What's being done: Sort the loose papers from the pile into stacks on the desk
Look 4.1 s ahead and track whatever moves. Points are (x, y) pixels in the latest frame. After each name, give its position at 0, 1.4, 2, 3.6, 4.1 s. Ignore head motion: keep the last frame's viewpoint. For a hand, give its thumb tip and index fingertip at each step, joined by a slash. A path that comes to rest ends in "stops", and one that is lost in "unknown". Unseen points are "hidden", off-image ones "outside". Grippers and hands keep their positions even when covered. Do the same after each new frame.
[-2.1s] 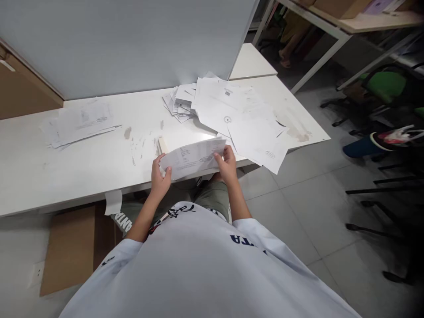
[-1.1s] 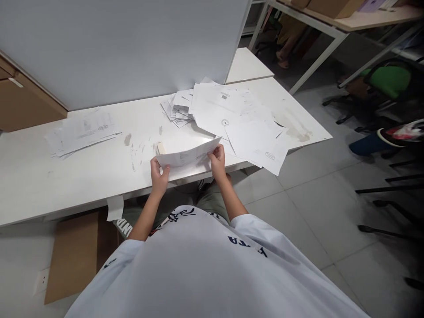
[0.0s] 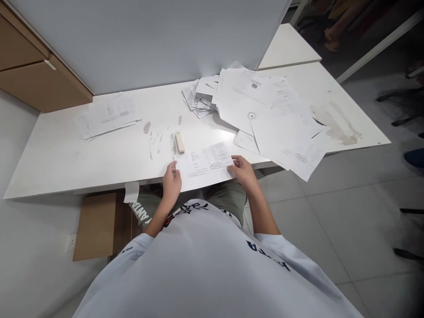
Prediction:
stamped white paper slips: (204, 166) (223, 155) (107, 107) (155, 98) (155, 98)
stamped white paper slips: hidden hidden hidden (253, 138) (240, 140)
left hand: (177, 170)/(177, 163) (163, 129)/(169, 128) (113, 147)/(110, 144) (209, 139)/(199, 123) (220, 135)/(217, 130)
right hand: (229, 167)/(228, 159) (250, 156)/(250, 147) (154, 113)/(152, 111) (271, 151)/(262, 145) (283, 161)/(285, 150)

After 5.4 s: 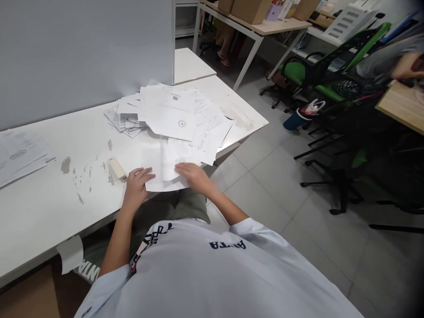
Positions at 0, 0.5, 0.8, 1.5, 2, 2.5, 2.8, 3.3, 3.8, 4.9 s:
stamped white paper slips: (169, 168) (175, 170) (170, 181) (148, 163) (142, 196) (154, 190) (154, 184) (151, 182) (151, 183) (85, 261)
left hand: (145, 185)/(156, 178) (146, 193)/(154, 180) (143, 192)/(141, 176) (128, 180)/(119, 170) (113, 200)/(96, 192) (110, 176)/(104, 165) (128, 157)/(133, 153) (129, 158)/(135, 156) (127, 160)/(129, 151) outside/(82, 243)
right hand: (191, 175)/(174, 170) (201, 175)/(200, 167) (191, 171)/(189, 167) (178, 157)/(179, 153) (173, 181)/(173, 173) (179, 175)/(178, 167) (179, 175)/(180, 168) (175, 174)/(175, 166) (174, 174)/(174, 166) (136, 199)/(133, 192)

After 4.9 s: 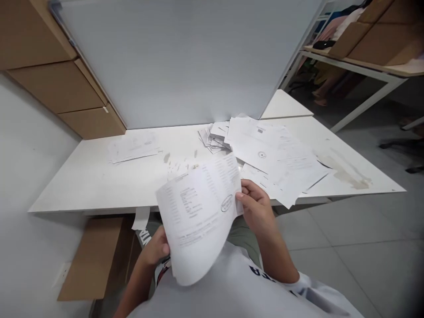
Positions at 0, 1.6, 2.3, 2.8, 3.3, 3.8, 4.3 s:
stamped white paper slips: (199, 215) (143, 142) stops
stamped white paper slips: hidden (279, 186) (249, 179) (243, 178) (243, 172) (247, 170) (240, 170)
right hand: (236, 192)/(232, 186) (296, 204)/(298, 201) (269, 179)/(268, 175) (273, 171)/(271, 170) (271, 174)/(272, 172) (280, 174)/(282, 173) (314, 177)/(322, 173)

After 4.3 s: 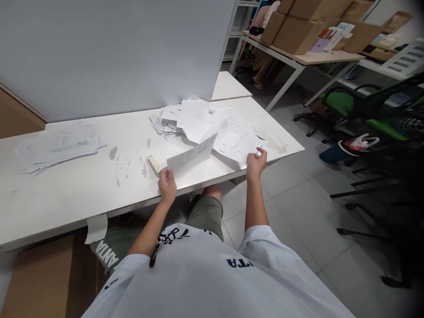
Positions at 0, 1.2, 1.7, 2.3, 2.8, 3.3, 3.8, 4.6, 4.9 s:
stamped white paper slips: (192, 156) (183, 184) (190, 179) (190, 180) (209, 181) (174, 185) (74, 141) (77, 138) (77, 138)
small printed form: hidden hidden hidden hidden hidden hidden hidden (210, 146) (213, 167)
left hand: (171, 170)/(170, 169) (164, 202)/(154, 192) (168, 165)/(164, 155) (170, 165)/(168, 156) (169, 172)/(169, 164) (151, 201)/(151, 197) (59, 157)/(50, 156) (88, 166)/(85, 156) (165, 187)/(168, 178)
right hand: (251, 152)/(256, 148) (205, 172)/(203, 162) (209, 166)/(205, 159) (209, 166)/(205, 159) (234, 172)/(235, 165) (208, 176)/(207, 169) (219, 175)/(220, 168) (205, 149)/(203, 142) (199, 175)/(192, 163)

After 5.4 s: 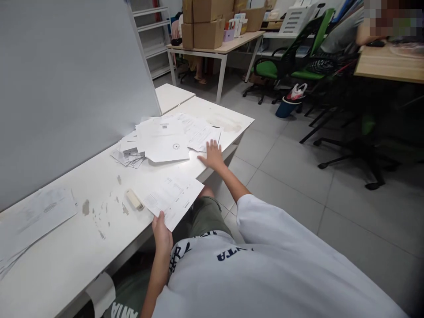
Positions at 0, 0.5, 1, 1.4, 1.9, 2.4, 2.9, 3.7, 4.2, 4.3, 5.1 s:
small printed form: (172, 196) (167, 208) (169, 210) hidden hidden hidden hidden hidden hidden hidden hidden
certificate with dark border: hidden (209, 149) (218, 173) (158, 214) (188, 202) (183, 203) (183, 215) (188, 208) (188, 207) (187, 207) (180, 215)
left hand: (162, 211)/(161, 204) (154, 224)/(153, 217) (156, 225)/(156, 220) (142, 228)/(151, 219) (130, 230)/(147, 213) (162, 220)/(160, 217) (160, 232)/(161, 231) (162, 229)/(163, 226) (160, 231)/(161, 227) (159, 231)/(160, 227) (152, 230)/(153, 228)
right hand: (198, 158)/(203, 148) (221, 160)/(213, 158) (238, 192)/(234, 178) (195, 231)/(190, 232) (213, 181)/(217, 189) (206, 160)/(205, 155) (184, 193)/(179, 190) (158, 222)/(150, 213) (149, 228)/(141, 213) (148, 228)/(141, 213) (124, 206)/(123, 197)

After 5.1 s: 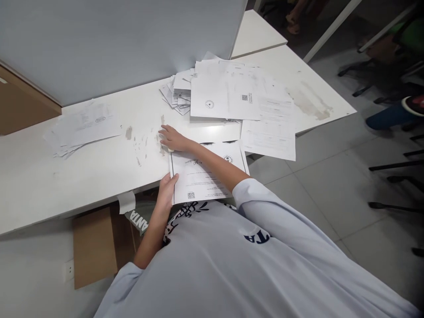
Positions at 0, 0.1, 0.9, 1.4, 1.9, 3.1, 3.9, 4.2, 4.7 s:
certificate with dark border: (208, 172) (208, 170) (94, 162) (91, 123) stops
white sheet with round seal and QR code: (224, 93) (224, 93) (224, 93) (224, 93) (224, 93) (220, 157) hidden hidden hidden
large densely printed sheet: hidden hidden hidden hidden hidden (246, 122) (230, 154) (238, 137) (226, 122)
small cream stapler: (164, 143) (167, 142) (168, 144) (167, 141) (172, 138) (164, 141) stops
left hand: (181, 173)/(180, 172) (181, 173)/(180, 171) (51, 170)/(49, 173) unknown
right hand: (158, 141)/(157, 132) (160, 141)/(157, 132) (162, 140)/(160, 131) (160, 138)/(159, 132) (174, 128)/(168, 121) (290, 152)/(279, 145) (261, 162)/(254, 154) (272, 142)/(271, 133) (266, 124)/(267, 122)

